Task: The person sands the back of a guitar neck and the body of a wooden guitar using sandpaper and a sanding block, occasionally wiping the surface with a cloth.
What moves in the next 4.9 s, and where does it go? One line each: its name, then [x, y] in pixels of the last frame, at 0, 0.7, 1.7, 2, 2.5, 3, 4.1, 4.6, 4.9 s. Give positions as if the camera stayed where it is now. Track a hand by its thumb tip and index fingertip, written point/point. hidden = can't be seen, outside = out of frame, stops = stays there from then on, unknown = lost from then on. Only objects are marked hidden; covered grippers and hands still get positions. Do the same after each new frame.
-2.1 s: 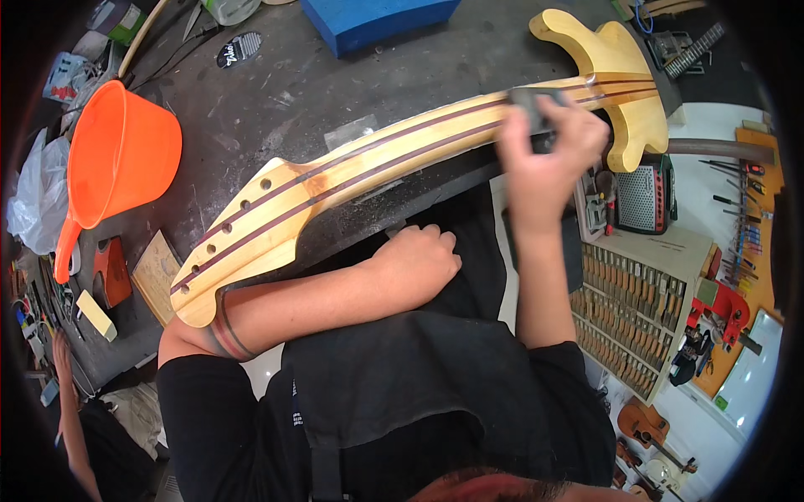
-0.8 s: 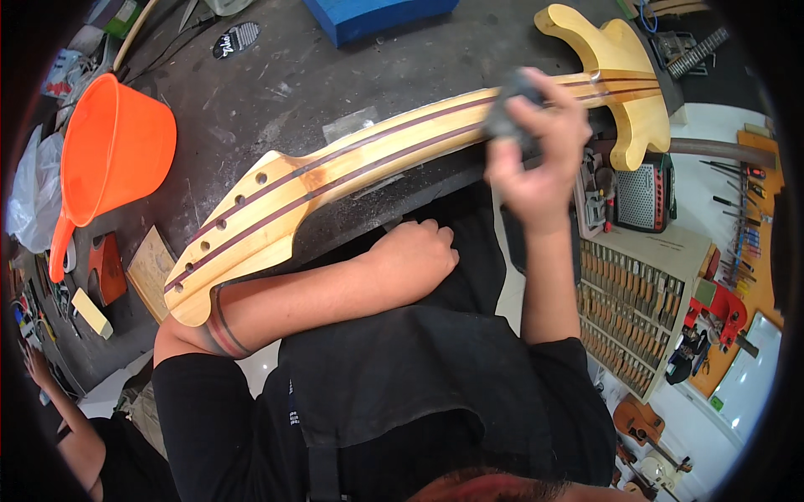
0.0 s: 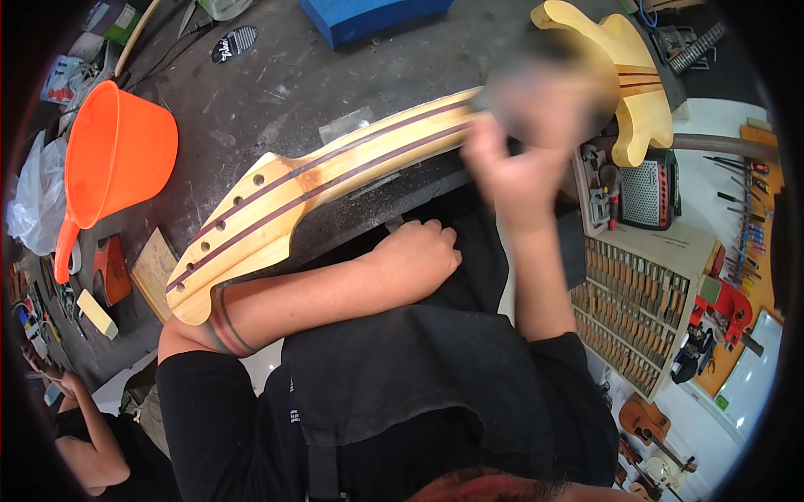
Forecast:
small dark sanding block: [505, 103] [521, 115] [591, 105] [522, 124] [636, 130] [622, 147] [599, 109] [471, 126] [513, 104]
white wiping cloth: hidden hidden hidden hidden [471, 254] [338, 131] [504, 178] hidden hidden
left hand: [429, 268]/[435, 257] [433, 263]/[434, 256] [433, 263]/[437, 255] [439, 258]/[442, 249] [432, 255]/[478, 237] [384, 192]/[395, 147] [508, 241]/[505, 231] [448, 252]/[447, 246] [455, 266]/[451, 260]
right hand: [481, 120]/[502, 87] [484, 109]/[519, 92] [573, 98]/[598, 94] [495, 133]/[526, 108] [636, 139]/[648, 124] [621, 163]/[634, 143] [587, 104]/[606, 89] [462, 148]/[466, 106] [476, 131]/[474, 89]

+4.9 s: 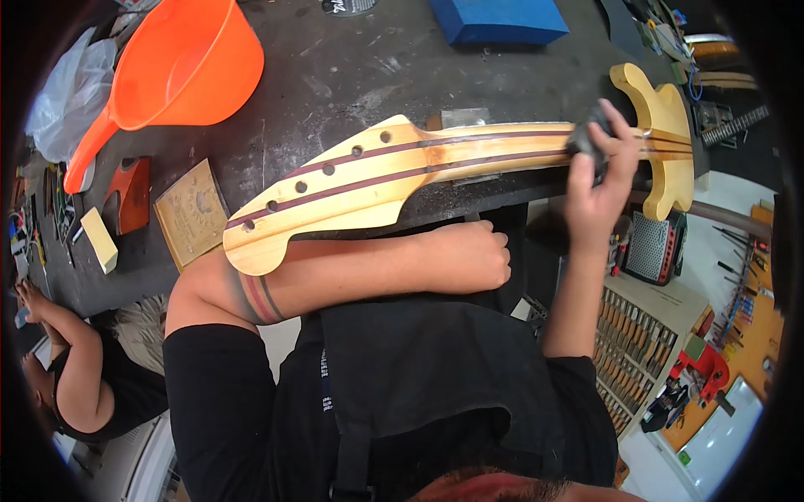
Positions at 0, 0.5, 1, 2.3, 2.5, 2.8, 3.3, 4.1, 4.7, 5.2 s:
small dark sanding block: [590, 144] [474, 164] [534, 137] [641, 238] [640, 240] [645, 239] [652, 179] hidden hidden hidden
white wiping cloth: hidden hidden hidden [363, 94] [482, 80] [597, 110] [408, 96] outside stops
square sanding plate with gray sandpaper: [192, 215] [192, 215] [192, 215] [192, 215] [192, 215] [192, 215] [192, 215] [192, 215] [204, 185] [115, 234]
left hand: [487, 274]/[485, 268] [477, 265]/[477, 257] [479, 263]/[485, 258] [431, 163]/[469, 103] [530, 161]/[560, 120] [595, 158]/[619, 128] [443, 96]/[472, 82] [227, 250]/[213, 247] [233, 182]/[181, 190] [61, 302]/[85, 152]
right hand: [553, 157]/[565, 123] [481, 197]/[479, 158] [500, 179]/[505, 140] [636, 249]/[647, 236] [636, 254]/[646, 240] [640, 253]/[650, 235] [649, 191]/[656, 180] [490, 162]/[468, 127] [524, 215]/[514, 209] [511, 237]/[513, 233]

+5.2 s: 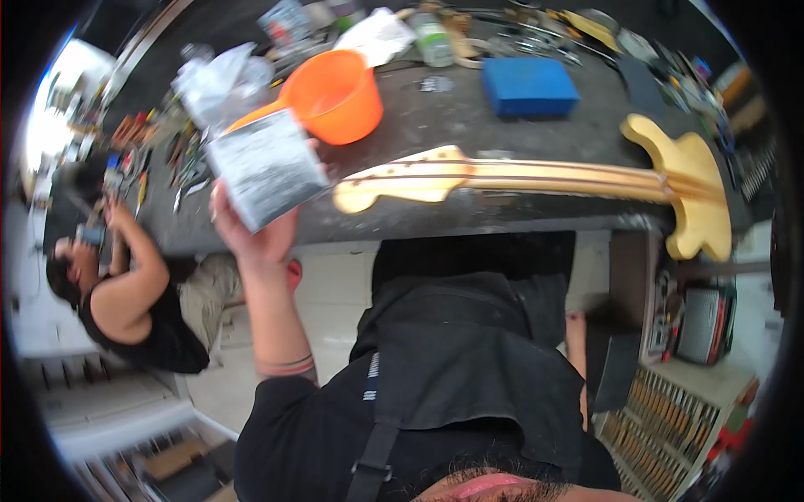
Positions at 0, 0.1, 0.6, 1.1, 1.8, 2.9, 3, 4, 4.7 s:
square sanding plate with gray sandpaper: [268, 168] [262, 155] [288, 55] [354, 252] [472, 237] [633, 190] [630, 190] [580, 128] [627, 203]
light wooden guitar with dark stripes: [582, 179] [582, 179] [582, 179] [582, 179] [562, 173] [491, 181] [493, 180] [498, 183] [502, 179]
left hand: [211, 178]/[260, 122] [204, 170]/[244, 115] [259, 27]/[270, 32] [299, 288]/[334, 185] [418, 259]/[467, 189] [635, 218]/[642, 176] [636, 220]/[645, 181] [582, 149]/[588, 121] [636, 235]/[650, 204]
right hand: [567, 315]/[570, 312] [545, 337]/[548, 336] [542, 335]/[541, 338] [629, 326]/[629, 334] [726, 171]/[711, 180] [681, 134]/[673, 133] stops

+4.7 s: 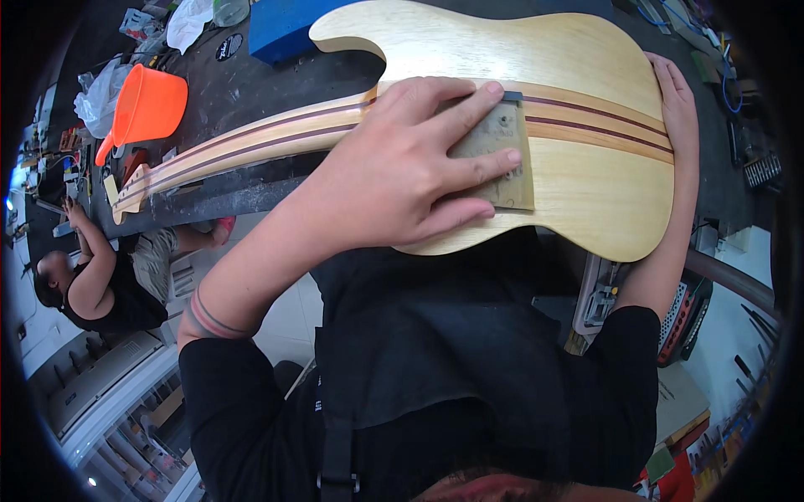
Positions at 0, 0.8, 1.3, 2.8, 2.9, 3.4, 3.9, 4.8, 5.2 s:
square sanding plate with gray sandpaper: [482, 151] [384, 37] [497, 162] [625, 142] [626, 223] [634, 124] [642, 234] [603, 62] [490, 47]
light wooden guitar with dark stripes: [308, 128] [304, 138] [308, 124] [312, 123] [313, 119] [451, 127] [434, 98] [394, 118] [352, 131]
left hand: [480, 208]/[517, 159] [369, 66]/[385, 27] [481, 193]/[521, 154] [600, 168]/[634, 148] [598, 232]/[640, 227] [612, 149]/[642, 127] [616, 243]/[654, 239] [593, 82]/[617, 59] [468, 74]/[498, 36]
right hand: [656, 58]/[640, 54] [654, 55]/[638, 52] [657, 59]/[641, 54] [638, 50]/[624, 45] [638, 52]/[624, 45] [648, 205]/[640, 196] [637, 206]/[643, 189] [638, 195]/[632, 176] [677, 188]/[668, 170]

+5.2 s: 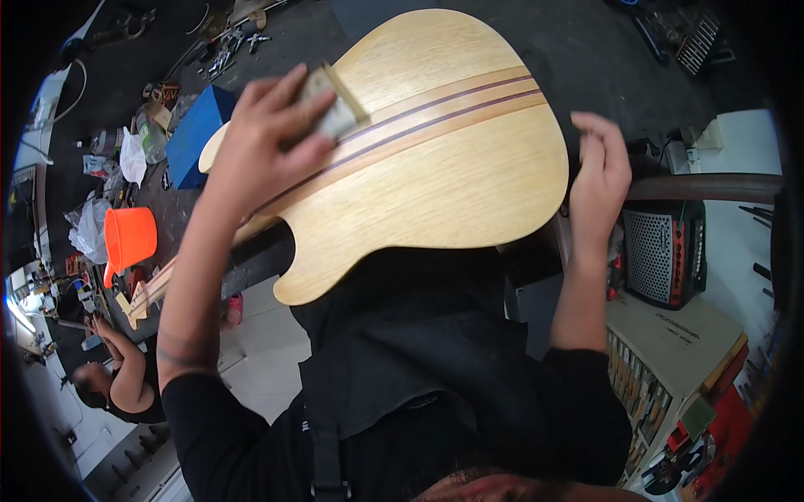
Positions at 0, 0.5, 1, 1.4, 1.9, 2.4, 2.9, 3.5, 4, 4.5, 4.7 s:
square sanding plate with gray sandpaper: [324, 107] [347, 129] [348, 183] [264, 136] [339, 155] [279, 178] [350, 134] [301, 137] [408, 113] [349, 165] [335, 162]
light wooden guitar with dark stripes: [245, 226] [237, 220] [229, 221] [230, 229] [229, 225] [237, 221] stops
left hand: [316, 140]/[327, 94] [343, 174]/[356, 124] [340, 229]/[357, 181] [265, 170]/[262, 124] [345, 203]/[355, 151] [297, 220]/[302, 169] [344, 184]/[362, 132] [316, 180]/[318, 129] [422, 155]/[431, 107] [352, 217]/[360, 166] [342, 208]/[340, 159]
right hand: [590, 131]/[573, 118] [525, 54]/[515, 42] [540, 57]/[526, 47] [520, 69]/[524, 46] [546, 65]/[525, 50] [553, 72]/[538, 49] [583, 72]/[584, 55] [582, 66]/[582, 50] [591, 73]/[592, 56] [587, 69]/[587, 50] [584, 67]/[583, 49]

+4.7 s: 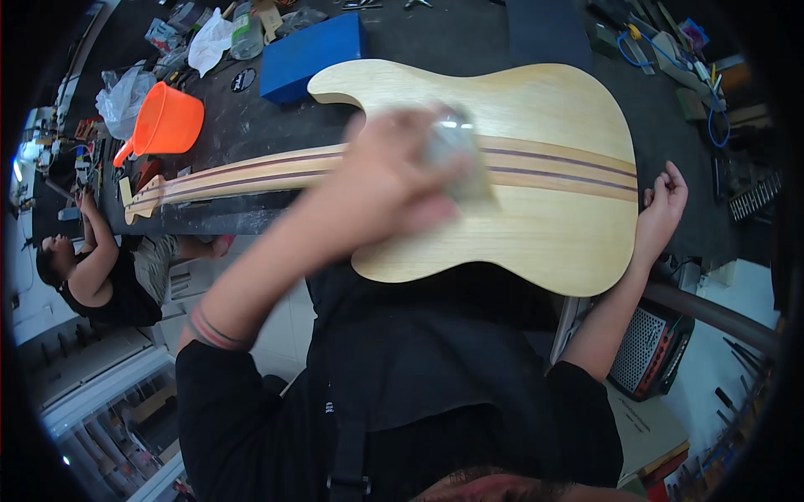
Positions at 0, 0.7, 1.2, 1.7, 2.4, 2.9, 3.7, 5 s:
square sanding plate with gray sandpaper: [450, 159] [367, 85] [372, 98] [356, 75] [273, 91] [160, 214] [159, 275] [168, 205]
pale yellow sponge block: [126, 192] [126, 192] [126, 192] [126, 192] [126, 192] [126, 192] [124, 205] [417, 152]
left hand: [435, 204]/[458, 159] [375, 119]/[360, 65] [378, 139]/[383, 91] [359, 100]/[363, 47] [204, 95]/[295, 49] [126, 238]/[152, 174] [143, 302]/[150, 250] [122, 233]/[153, 157]
right hand: [659, 176]/[664, 160] [661, 174]/[665, 158] [662, 173]/[665, 160] [662, 168]/[666, 151] [543, 164]/[537, 134] [330, 57]/[312, 13] [136, 188]/[126, 171] [429, 174]/[410, 118]

